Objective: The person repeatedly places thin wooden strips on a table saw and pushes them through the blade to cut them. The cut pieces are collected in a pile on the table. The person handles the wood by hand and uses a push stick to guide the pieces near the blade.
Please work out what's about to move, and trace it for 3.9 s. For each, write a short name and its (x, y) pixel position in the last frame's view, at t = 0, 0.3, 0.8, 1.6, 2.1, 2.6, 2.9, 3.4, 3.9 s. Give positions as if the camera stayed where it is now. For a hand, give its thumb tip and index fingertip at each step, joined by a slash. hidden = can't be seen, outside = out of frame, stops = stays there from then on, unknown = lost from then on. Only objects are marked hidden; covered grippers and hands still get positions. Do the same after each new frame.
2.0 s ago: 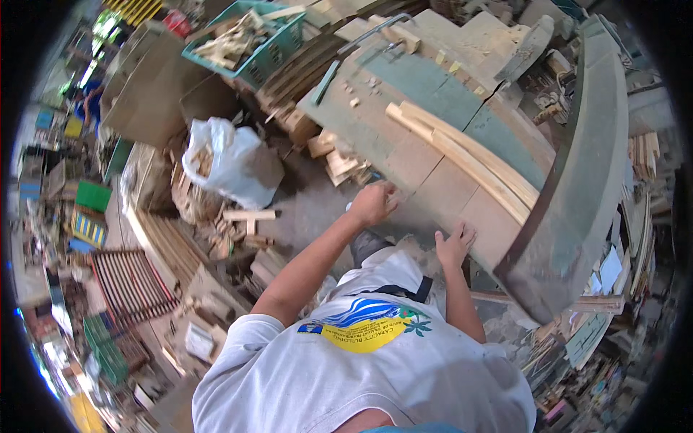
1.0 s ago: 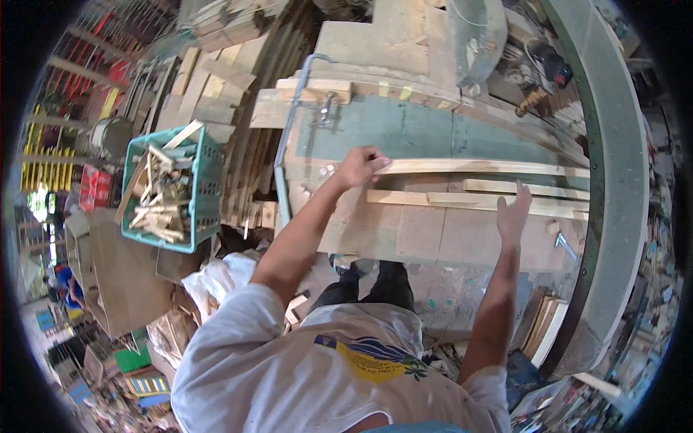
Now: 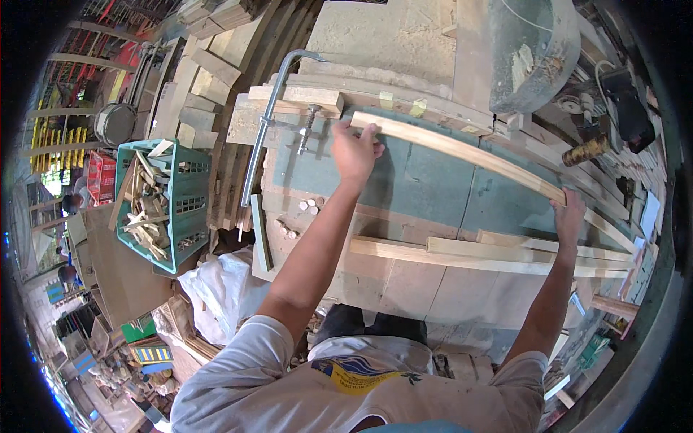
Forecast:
long wooden strip with a knot: (498, 165) (501, 159) (495, 151) (508, 156) (509, 155) (473, 139) (467, 135) (468, 136) (536, 145)
saw head with guard and taped handle: (533, 54) (533, 54) (533, 54) (545, 68) (538, 64) (537, 87) (535, 110) (543, 129) (534, 38)
left hand: (370, 125)/(353, 122) (366, 124)/(352, 116) (407, 132)/(402, 123) (409, 129)/(402, 123) (412, 130)/(405, 124) (415, 132)/(406, 124) (417, 130)/(407, 123) (415, 133)/(406, 123) (394, 148)/(398, 128)
right hand: (553, 204)/(562, 189) (547, 193)/(556, 180) (545, 182)/(556, 174) (635, 123)/(620, 110) (626, 141)/(616, 131) (617, 216)/(606, 201) (606, 249)/(596, 234) (593, 267)/(579, 256) (589, 134)/(587, 132)

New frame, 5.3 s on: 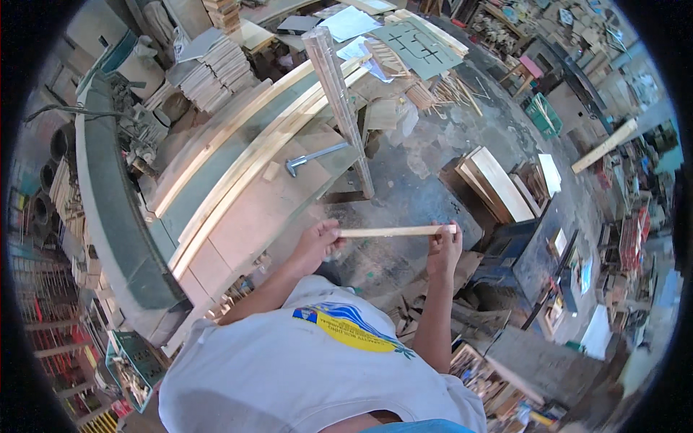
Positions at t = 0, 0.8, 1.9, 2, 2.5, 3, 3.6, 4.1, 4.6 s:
long wooden strip with a knot: (222, 132) (222, 132) (222, 132) (222, 132) (222, 132) (222, 132) (222, 132) (222, 132) (235, 152)
short wooden strip: (395, 231) (455, 79) (442, 66) (432, 73) (314, 248) (217, 242) stops
left hand: (335, 230)/(341, 229) (418, 94)/(414, 95) (413, 102)/(405, 101) (401, 120)/(393, 117) (365, 246)/(359, 244) (283, 345)/(284, 342) (242, 372)/(245, 371) (158, 344)/(161, 343) (164, 248)/(163, 244)
right hand: (445, 226)/(451, 221) (483, 84)/(482, 82) (461, 63)/(456, 57) (451, 63)/(444, 55) (316, 246)/(310, 244) (236, 226)/(229, 219) (196, 286)/(197, 281) (209, 168)/(206, 156) (206, 178)/(201, 163)

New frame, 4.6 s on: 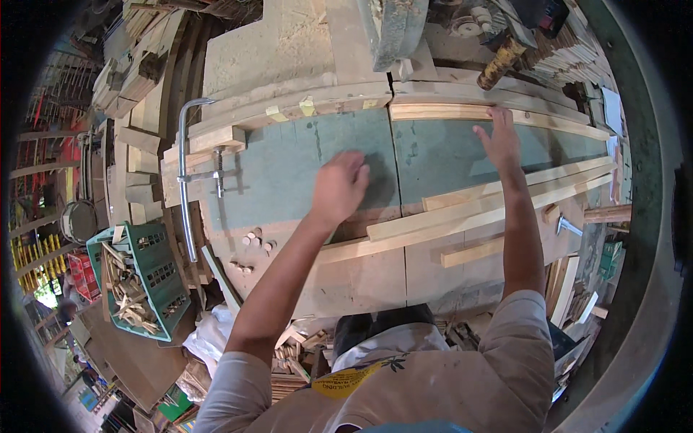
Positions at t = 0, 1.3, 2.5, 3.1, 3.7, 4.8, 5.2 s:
long wooden strip with a knot: (487, 114) (373, 115) (398, 114) (334, 126) (339, 125) (486, 117) (487, 129)
saw head with guard and taped handle: (394, 32) (394, 32) (406, 24) (408, 49) (420, 82) (398, 41) (398, 41)
left hand: (363, 170)/(362, 160) (340, 128)/(336, 121) (331, 128)/(322, 120) (335, 123)/(327, 119) (333, 123)/(328, 118) (334, 153)/(333, 128) (341, 140)/(338, 113)
right hand: (478, 129)/(489, 109) (507, 126)/(516, 110) (506, 53)/(508, 60) (537, 125)/(533, 138) (547, 175)/(538, 193) (501, 135)/(509, 119) (507, 146)/(511, 129)

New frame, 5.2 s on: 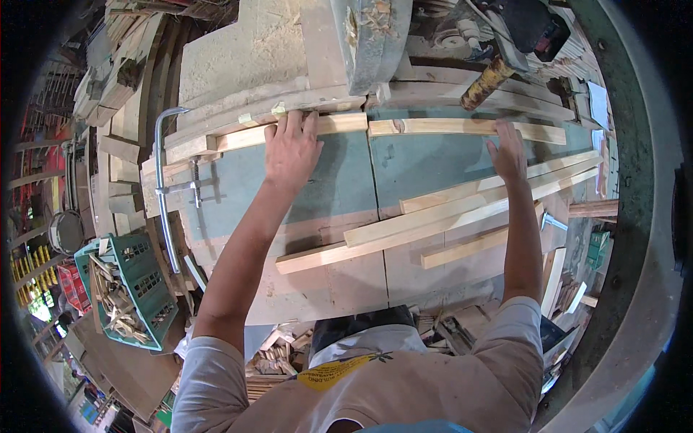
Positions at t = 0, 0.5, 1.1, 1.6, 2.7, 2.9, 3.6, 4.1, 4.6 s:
long wooden strip with a knot: (466, 127) (456, 129) (408, 147) (425, 154) (436, 180) stops
long pale wooden strip: (476, 200) (476, 200) (476, 200) (476, 200) (436, 188) (421, 161) (392, 111) (398, 109) (360, 112)
short wooden strip: (292, 129) (294, 202) (296, 211) (289, 211) (389, 282) stops
left hand: (316, 143)/(312, 116) (314, 208)/(307, 190) (312, 220)/(302, 196) (296, 222)/(290, 200) (410, 227)/(414, 199) (355, 183)/(356, 159) (316, 132)/(308, 129) (311, 131)/(302, 127) (315, 128)/(309, 123)
right hand: (488, 142)/(492, 124) (475, 141)/(479, 121) (426, 154)/(426, 128) (462, 152)/(462, 131) (458, 194)/(452, 176) (460, 171)/(459, 148) (487, 121)/(488, 105) (525, 77)/(499, 63) (546, 116)/(510, 97)

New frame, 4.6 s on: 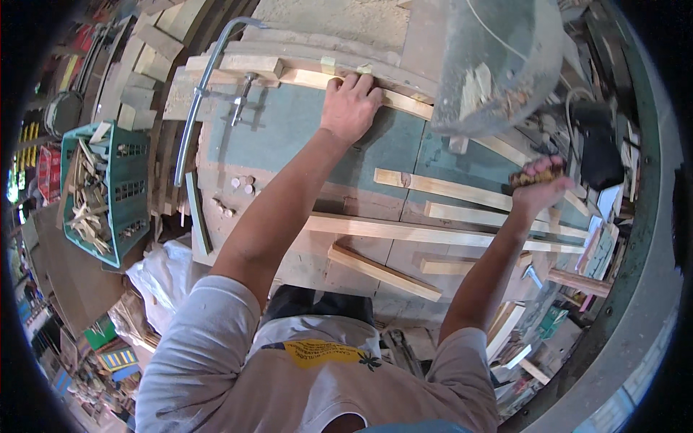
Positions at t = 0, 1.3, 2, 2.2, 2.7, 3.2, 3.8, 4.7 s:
long pale wooden strip: (420, 109) (505, 149) (509, 157) (513, 152) (470, 142) (437, 118) (436, 114) (413, 104)
saw head with guard and taped handle: (498, 67) (499, 54) (501, 43) (501, 43) (501, 43) (501, 43) (497, 54) (493, 107)
short wooden strip: hidden (353, 106) (332, 166) (339, 168) stops
left hand: (378, 103)/(375, 97) (367, 125)/(369, 110) (381, 151)/(384, 132) (428, 141)/(426, 116) (364, 114)/(361, 96) (373, 107)/(369, 96) (375, 103)/(369, 94) (376, 101)/(372, 93)
right hand: (576, 186)/(552, 158) (551, 162)/(542, 144) (503, 167)/(517, 158) (502, 168)/(516, 154) (521, 178)/(531, 167) (503, 160)/(514, 154) (573, 154)/(549, 137) (550, 257)/(531, 223)

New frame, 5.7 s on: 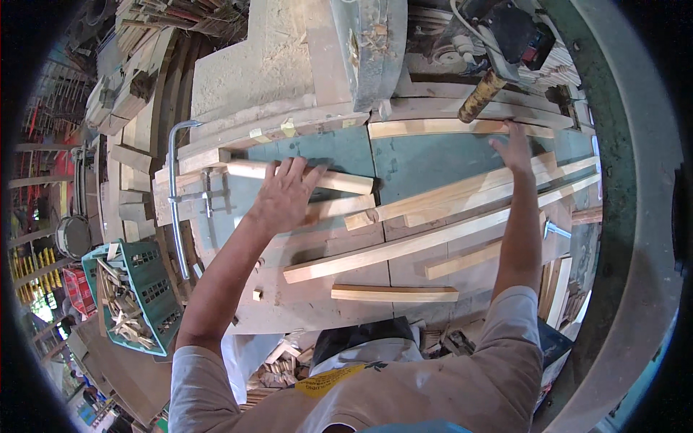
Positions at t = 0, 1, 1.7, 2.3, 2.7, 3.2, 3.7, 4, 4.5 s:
long pale wooden strip: (460, 127) (362, 131) (353, 129) (359, 130) (347, 128) (348, 129) (436, 126) (427, 126) (468, 151)
saw head with guard and taped handle: (370, 52) (370, 52) (370, 52) (380, 52) (395, 75) (415, 94) (386, 56) (375, 56) hidden
short wooden strip: (327, 209) (327, 209) (327, 209) (327, 209) (327, 209) (327, 209) (327, 209) (327, 209) (291, 239)
short wooden strip: (303, 175) (307, 217) (307, 217) (307, 217) (307, 217) (307, 217) (307, 217) (307, 217) (282, 234)
short wooden strip: hidden hidden hidden hidden hidden hidden (310, 149) (302, 189) (298, 190)
left hand: (312, 219)/(317, 166) (308, 174)/(297, 161) (298, 151)/(288, 145) (298, 149)/(288, 143) (299, 146)/(292, 138) (295, 147)/(292, 139) (300, 164)/(287, 149) (295, 219)/(278, 189) (277, 259)/(269, 230)
right hand: (494, 141)/(507, 120) (412, 140)/(419, 130) (447, 130)/(447, 130) (530, 105)/(494, 99) (549, 174)/(512, 154) (548, 209)/(513, 182) (517, 105)/(489, 97) (453, 136)/(457, 118) (492, 187)/(497, 165)

